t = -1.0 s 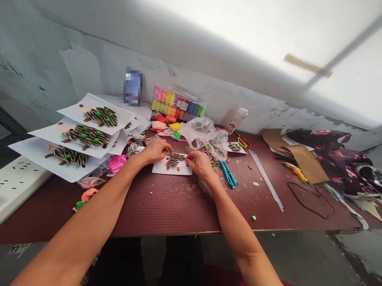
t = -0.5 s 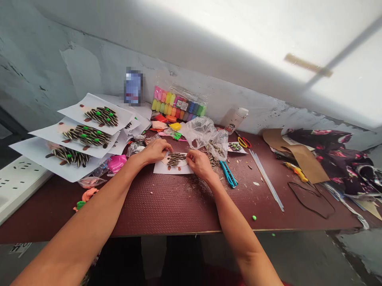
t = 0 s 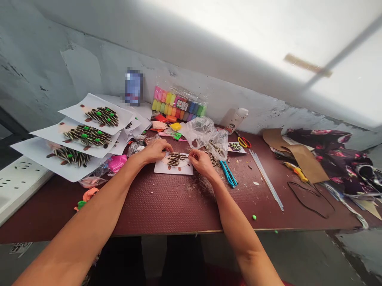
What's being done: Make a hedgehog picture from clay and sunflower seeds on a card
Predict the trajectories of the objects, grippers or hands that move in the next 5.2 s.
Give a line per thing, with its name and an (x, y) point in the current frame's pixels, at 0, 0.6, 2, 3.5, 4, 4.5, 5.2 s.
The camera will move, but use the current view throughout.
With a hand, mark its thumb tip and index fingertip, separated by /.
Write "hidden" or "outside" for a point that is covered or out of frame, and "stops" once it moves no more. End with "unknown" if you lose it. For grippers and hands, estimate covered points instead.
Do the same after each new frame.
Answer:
striped sunflower seed: hidden hidden hidden (194, 151) (188, 157) (186, 158) (185, 158)
right hand: (190, 158)/(189, 160) (206, 151)/(203, 152) (208, 155)/(202, 152) (196, 151)/(195, 151) (191, 158)/(188, 159) (189, 158)/(186, 159) (188, 158)/(185, 160)

